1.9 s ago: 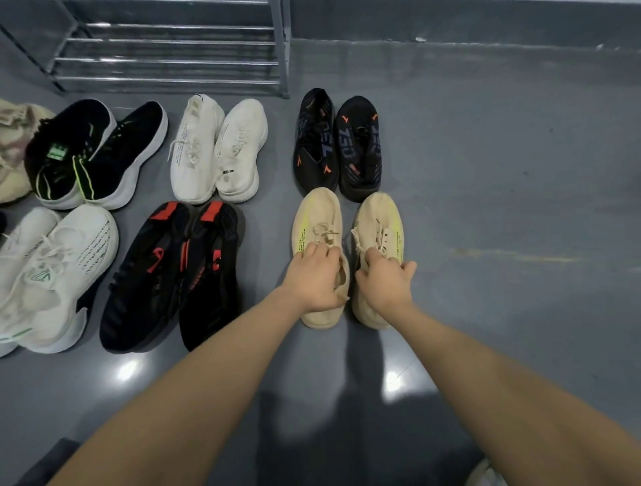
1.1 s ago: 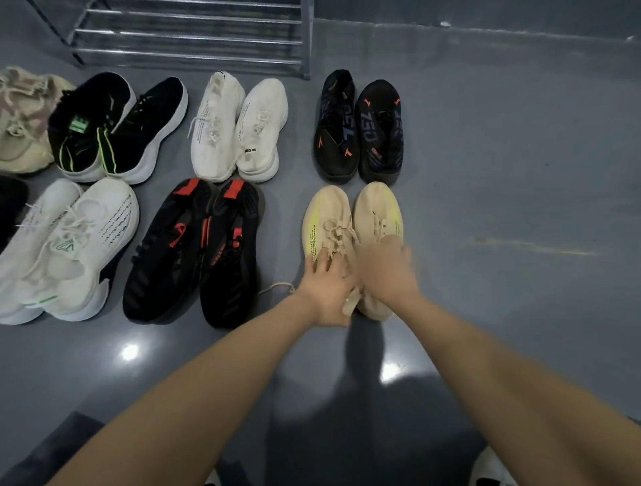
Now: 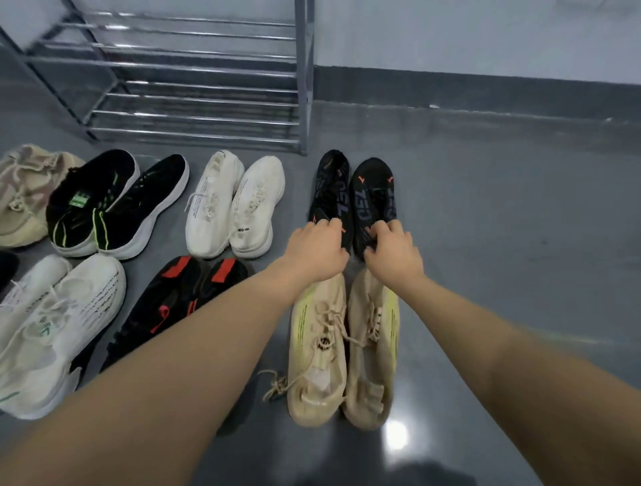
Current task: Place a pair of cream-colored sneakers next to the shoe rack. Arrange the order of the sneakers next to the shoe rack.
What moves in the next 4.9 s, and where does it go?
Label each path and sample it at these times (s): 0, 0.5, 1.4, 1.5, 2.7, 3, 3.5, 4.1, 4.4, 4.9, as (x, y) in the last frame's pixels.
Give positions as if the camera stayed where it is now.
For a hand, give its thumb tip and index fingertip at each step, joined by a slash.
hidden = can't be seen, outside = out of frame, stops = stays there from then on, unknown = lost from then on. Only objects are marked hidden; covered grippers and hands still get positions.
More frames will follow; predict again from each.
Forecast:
black sneaker with orange marks: (332, 198) (333, 200) (315, 195) (310, 181) (343, 192) (358, 206) (386, 197) (387, 224) (381, 227) (380, 214)
black sneaker with orange marks: (374, 203) (374, 204) (371, 203) (367, 200) (346, 201) (346, 201) (346, 201) (346, 201) (341, 202) (336, 204)
left hand: (342, 246)/(335, 233) (341, 244)/(339, 200) (315, 206)/(320, 200) (315, 199)/(320, 194) (360, 199)/(361, 181) (337, 227)/(347, 188) (398, 215)/(391, 197) (365, 234)/(366, 213) (330, 252)/(340, 228) (334, 245)/(334, 236)
right hand: (370, 246)/(373, 233) (370, 252)/(376, 222) (365, 246)/(371, 230) (363, 246)/(368, 229) (375, 226)/(376, 211) (391, 233)/(398, 220) (415, 224)/(425, 188) (374, 247)/(393, 203) (350, 262)/(371, 218) (364, 259)/(370, 241)

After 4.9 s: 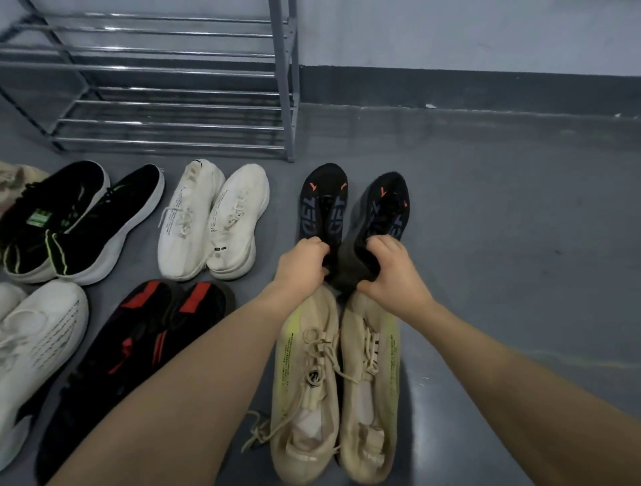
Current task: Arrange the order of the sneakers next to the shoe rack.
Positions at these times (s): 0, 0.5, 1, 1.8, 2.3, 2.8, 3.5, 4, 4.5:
black sneaker with orange marks: (375, 228) (367, 215) (369, 222) stops
black sneaker with red heel tab: (185, 321) (185, 321) (185, 321) (185, 321) (185, 321) (166, 389) (174, 416) (202, 383) (181, 391)
left hand: (323, 264)/(323, 253) (321, 259)/(323, 249) (324, 265)/(329, 246) (273, 278)/(270, 261) (183, 282)/(176, 275) (137, 345)/(146, 309) (141, 361)/(155, 301) (164, 384)/(165, 378) (146, 407)/(163, 379)
right hand: (357, 281)/(363, 261) (365, 270)/(366, 258) (367, 272)/(362, 261) (312, 276)/(311, 251) (239, 298)/(237, 288) (186, 345)/(218, 319) (202, 354)/(201, 329) (204, 373)/(196, 350) (206, 410)/(209, 361)

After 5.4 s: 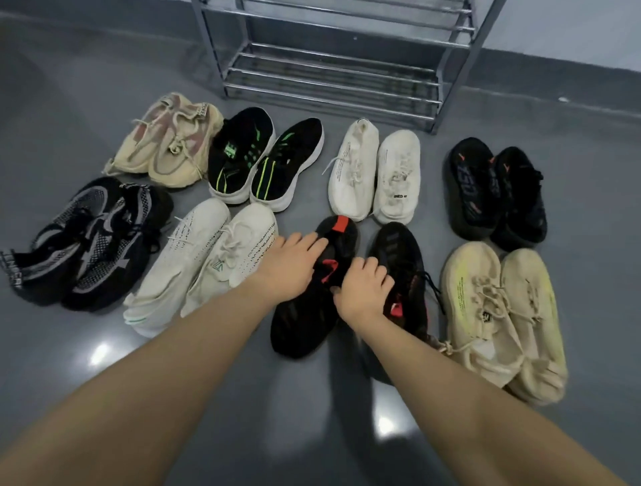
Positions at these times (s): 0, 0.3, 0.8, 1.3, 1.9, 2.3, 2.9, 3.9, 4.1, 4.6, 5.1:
black sneaker with red heel tab: (316, 286) (320, 290) (335, 292) (329, 279) (330, 286) (327, 296) (326, 289) stops
black sneaker with red heel tab: (398, 296) (398, 296) (398, 296) (398, 304) (385, 300) (382, 300) (387, 290) stops
white sneaker with green accents: (178, 266) (178, 266) (178, 266) (178, 266) (178, 266) (178, 266) (178, 266) (183, 263) (179, 262) (204, 199) (204, 199)
white sneaker with green accents: (232, 256) (232, 256) (232, 256) (232, 256) (232, 256) (232, 256) (232, 256) (221, 275) (218, 276) (255, 227) (255, 227)
left hand: (311, 265)/(325, 230) (294, 266)/(310, 226) (278, 276)/(291, 264) (294, 289)/(288, 291) (305, 294)/(307, 264) (299, 301)/(302, 284) (273, 269)/(272, 253) (183, 302)/(194, 278) (172, 301)/(183, 281) (188, 201)/(195, 196) (281, 147)/(283, 143)
right hand: (334, 285)/(356, 265) (348, 271)/(347, 258) (352, 255)/(336, 248) (403, 313)/(419, 291) (407, 309)/(397, 272) (407, 308)/(393, 277) (337, 265)/(334, 252) (200, 326)/(200, 324) (190, 329)/(202, 313) (237, 213)/(245, 215) (321, 163)/(323, 161)

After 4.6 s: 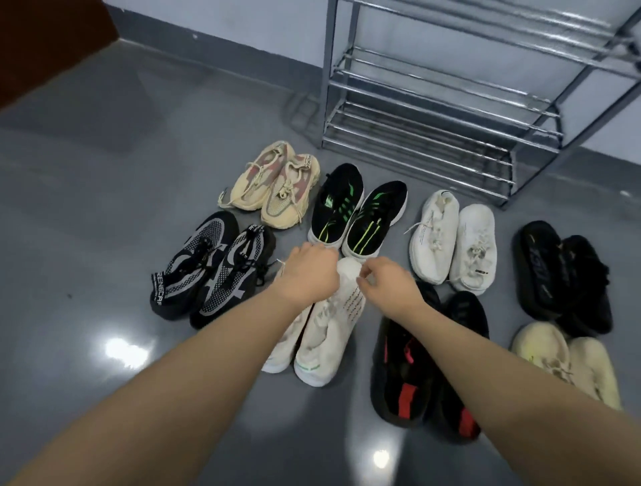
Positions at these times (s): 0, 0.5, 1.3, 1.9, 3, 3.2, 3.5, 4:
white knit sneaker: (434, 236) (434, 236) (434, 233) (431, 233) (438, 236) (433, 232) (429, 234) (455, 247)
white knit sneaker: (474, 248) (474, 248) (470, 243) (475, 242) (429, 207) (405, 209) (398, 213) (415, 212)
left hand: (329, 263)/(330, 256) (404, 226)/(401, 219) (456, 259)/(452, 246) (458, 278)/(467, 245) (421, 240)/(435, 221) (378, 246)/(399, 231) (379, 255)/(400, 229) (412, 255)/(415, 235)
right hand: (360, 275)/(364, 276) (429, 240)/(427, 236) (460, 279)/(463, 259) (460, 272)/(470, 251) (461, 244)/(469, 241) (431, 253)/(447, 244) (447, 260)/(452, 249) (499, 262)/(485, 252)

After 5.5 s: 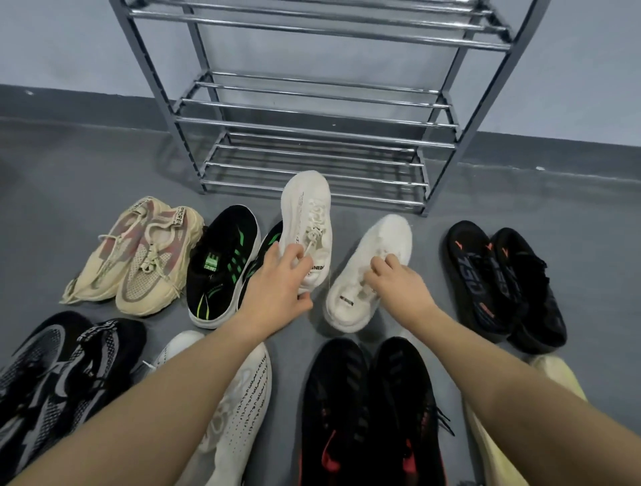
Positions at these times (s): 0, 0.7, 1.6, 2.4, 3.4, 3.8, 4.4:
white knit sneaker: (369, 273) (373, 279) (400, 268) (398, 264) (390, 274) stops
white knit sneaker: (306, 230) (322, 263) (354, 263) (346, 270) stops
black sneaker with green stripes: (222, 266) (222, 266) (222, 266) (222, 266) (225, 263) (224, 263) (191, 225)
black sneaker with green stripes: (262, 259) (262, 259) (262, 259) (262, 259) (275, 269) (275, 268) (265, 264)
left hand: (301, 300)/(302, 272) (325, 319)/(323, 292) (356, 321)/(352, 296) (350, 304)/(335, 282) (219, 300)/(217, 264) (207, 319)/(220, 286) (173, 282)/(183, 274)
right hand: (403, 307)/(385, 292) (343, 344)/(365, 299) (408, 319)/(394, 302) (377, 287)/(375, 276) (239, 314)/(262, 285) (238, 317)/(273, 288) (243, 311)/(252, 296)

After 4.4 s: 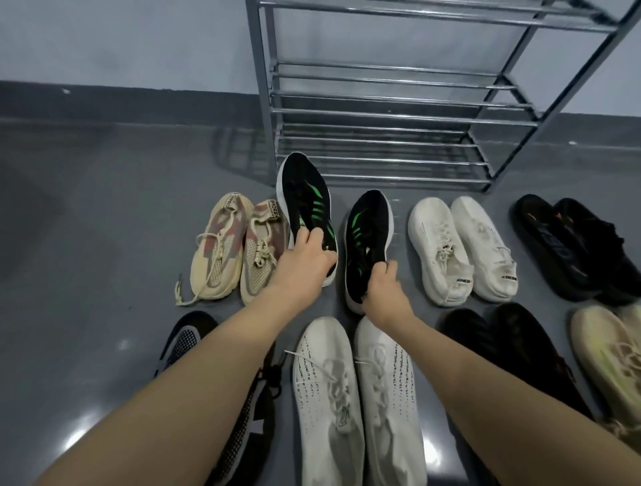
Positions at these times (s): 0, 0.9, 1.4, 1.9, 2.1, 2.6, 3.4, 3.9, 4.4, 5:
black sneaker with green stripes: (306, 215) (363, 218) (379, 240) (378, 245) (376, 246) stops
black sneaker with green stripes: (368, 248) (327, 251) (327, 251) (329, 251) (327, 245) (326, 251) (331, 248) stops
beige and pink sneaker: (219, 246) (219, 246) (219, 246) (219, 246) (219, 246) (219, 246) (215, 245) (218, 241) (216, 242) (184, 231)
beige and pink sneaker: (263, 248) (263, 248) (263, 248) (263, 248) (263, 248) (263, 248) (265, 254) (272, 255) (271, 256) (264, 226)
left hand: (314, 270)/(324, 262) (364, 273)/(367, 262) (382, 291)/(392, 267) (344, 310)/(349, 280) (345, 296)/(349, 275) (344, 305)/(345, 262) (228, 288)/(226, 267) (223, 299)/(223, 254) (208, 289)/(219, 288) (172, 252)/(178, 241)
right hand: (370, 293)/(376, 278) (359, 285)/(376, 235) (382, 297)/(390, 256) (377, 296)/(379, 274) (366, 289)/(372, 277) (370, 291)/(383, 265) (269, 267)/(273, 254) (239, 259)/(258, 239) (249, 266)/(252, 249) (269, 244)/(260, 228)

